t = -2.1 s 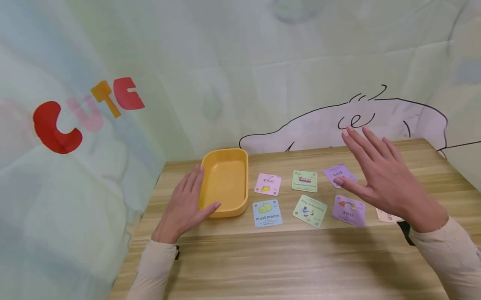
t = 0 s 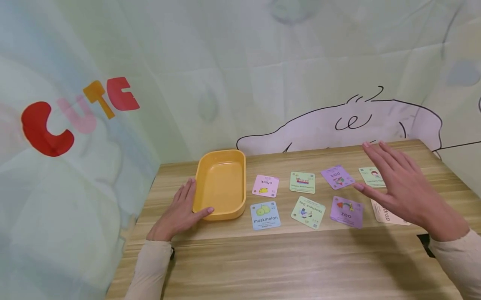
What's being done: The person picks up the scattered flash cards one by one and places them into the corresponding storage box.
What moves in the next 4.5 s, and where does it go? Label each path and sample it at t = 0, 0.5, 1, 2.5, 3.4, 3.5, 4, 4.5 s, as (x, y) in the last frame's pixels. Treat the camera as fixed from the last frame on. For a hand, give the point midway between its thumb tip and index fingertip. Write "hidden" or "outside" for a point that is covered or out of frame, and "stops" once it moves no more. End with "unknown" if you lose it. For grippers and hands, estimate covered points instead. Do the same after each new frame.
right hand: (349, 166) (355, 166) (361, 175) (374, 206) (377, 207) stops

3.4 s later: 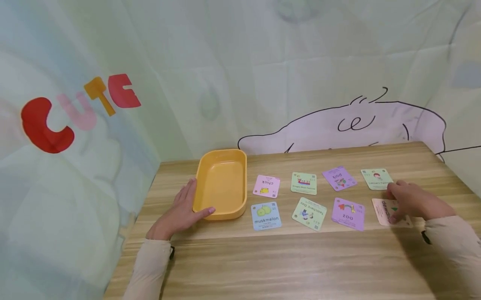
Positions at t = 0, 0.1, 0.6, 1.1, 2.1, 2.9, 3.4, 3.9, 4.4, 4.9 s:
right hand: (379, 209) (379, 209) (380, 209) (380, 209) (379, 209) (379, 210) (378, 209) (374, 209) (374, 203) (372, 199)

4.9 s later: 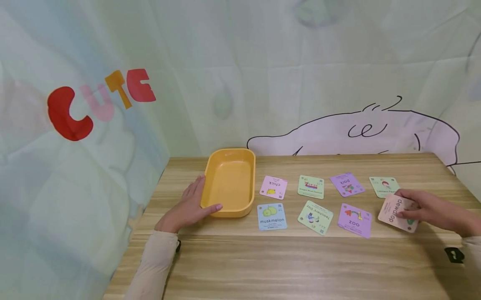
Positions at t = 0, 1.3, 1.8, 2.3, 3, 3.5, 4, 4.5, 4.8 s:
peach dewdrop flash card: (399, 213) (398, 200) (392, 195) (385, 192) (376, 189) (367, 185) (358, 182) (349, 181) (343, 179)
right hand: (379, 207) (381, 190) (376, 184) (368, 182) (360, 180) (352, 177) (342, 174) (333, 172) (326, 172)

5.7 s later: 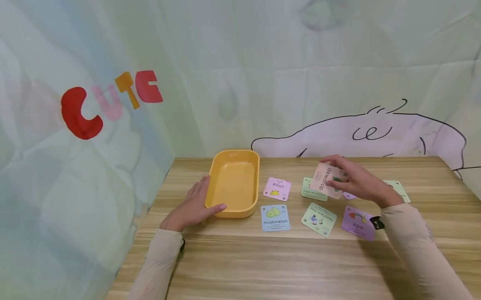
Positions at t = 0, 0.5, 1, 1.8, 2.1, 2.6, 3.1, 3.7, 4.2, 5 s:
peach dewdrop flash card: (328, 181) (321, 179) (317, 180) (311, 181) (310, 181) (306, 180) (299, 180) (289, 179) (277, 179) (263, 179)
right hand: (313, 172) (306, 171) (302, 173) (297, 174) (296, 174) (292, 174) (284, 173) (274, 172) (263, 172) (249, 173)

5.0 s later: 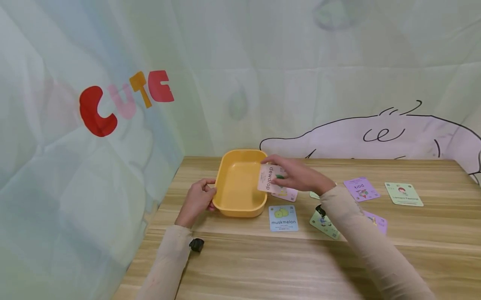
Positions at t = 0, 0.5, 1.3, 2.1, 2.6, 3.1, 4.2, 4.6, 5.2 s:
peach dewdrop flash card: (272, 179) (266, 180) (257, 178) (246, 178) (243, 181) (240, 181) (239, 181) (239, 180) (238, 186)
right hand: (257, 173) (252, 173) (243, 172) (232, 172) (230, 174) (229, 175) stops

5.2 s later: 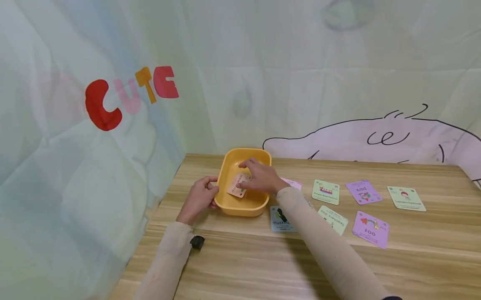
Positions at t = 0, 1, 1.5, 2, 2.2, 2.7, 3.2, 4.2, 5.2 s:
right hand: (230, 176) (232, 173) (237, 171) (254, 171) (260, 172) (280, 176) (304, 177) (352, 179) (391, 186)

